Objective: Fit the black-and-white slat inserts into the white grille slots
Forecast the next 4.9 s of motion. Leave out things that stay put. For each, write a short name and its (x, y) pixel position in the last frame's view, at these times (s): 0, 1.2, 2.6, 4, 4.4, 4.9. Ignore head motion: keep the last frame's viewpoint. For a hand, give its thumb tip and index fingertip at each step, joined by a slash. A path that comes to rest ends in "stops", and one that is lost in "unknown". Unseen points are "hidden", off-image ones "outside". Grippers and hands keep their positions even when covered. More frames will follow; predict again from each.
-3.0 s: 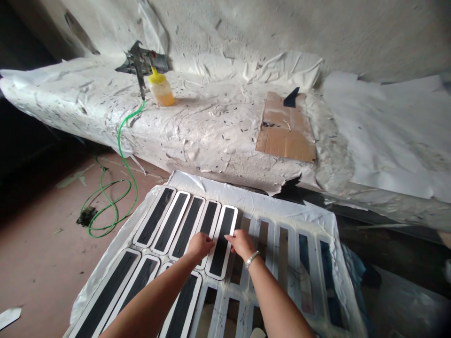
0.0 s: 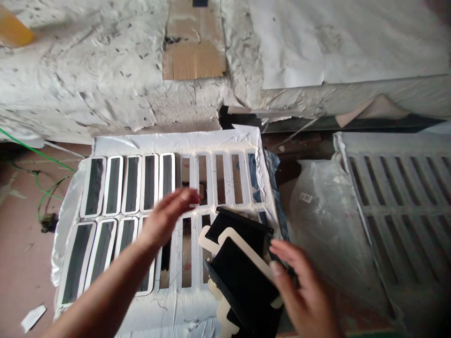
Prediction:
black slat insert with white rim: (245, 286) (188, 189) (181, 172) (182, 179) stops

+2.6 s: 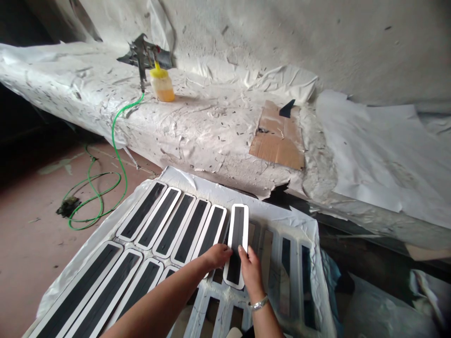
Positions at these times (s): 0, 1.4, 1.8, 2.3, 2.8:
black slat insert with white rim: (236, 244) (227, 247) stops
right hand: (238, 246)/(237, 250) (234, 248)/(237, 258) (232, 249)/(234, 260) (233, 247)/(233, 256) (235, 252)/(239, 253)

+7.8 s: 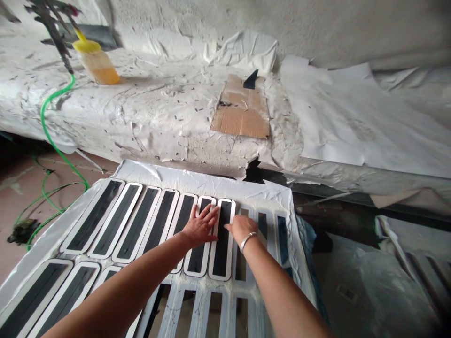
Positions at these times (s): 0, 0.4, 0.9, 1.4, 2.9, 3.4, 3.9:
left hand: (217, 238)/(218, 214) (216, 238)/(221, 213) (216, 254)/(224, 227) (227, 276)/(236, 248) unknown
right hand: (226, 226)/(232, 225) (226, 224)/(227, 205) outside outside unknown

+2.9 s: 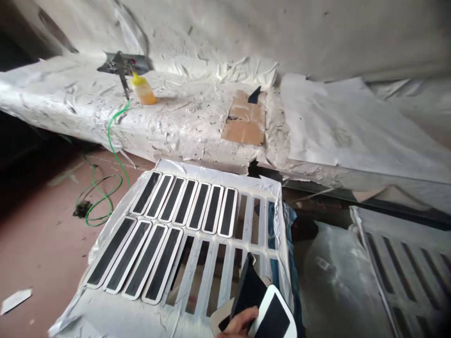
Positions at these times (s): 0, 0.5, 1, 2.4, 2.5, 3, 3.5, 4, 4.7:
black slat insert with white rim: hidden (188, 282) (182, 268) (180, 266) (177, 268) (182, 262) stops
black slat insert with white rim: hidden hidden hidden (244, 309) (244, 309) outside outside (190, 296) (194, 274)

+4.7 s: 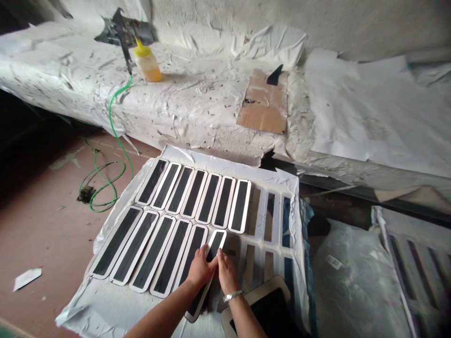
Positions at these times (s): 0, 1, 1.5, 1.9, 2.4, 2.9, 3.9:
left hand: (216, 255)/(206, 247) (202, 262)/(199, 268) (203, 261)/(198, 262) (211, 275)/(215, 249) (215, 275)/(215, 248) (211, 282)/(216, 249) (214, 293)/(220, 257)

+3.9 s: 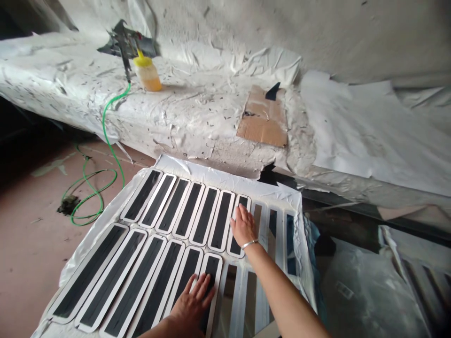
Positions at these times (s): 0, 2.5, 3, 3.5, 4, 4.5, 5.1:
black slat insert with white rim: hidden outside (236, 334) (230, 323) (224, 319) stops
left hand: outside/(216, 289) outside (215, 319)/outside (223, 333)/outside (213, 325)/outside (214, 328)/(209, 331) outside/(225, 303)

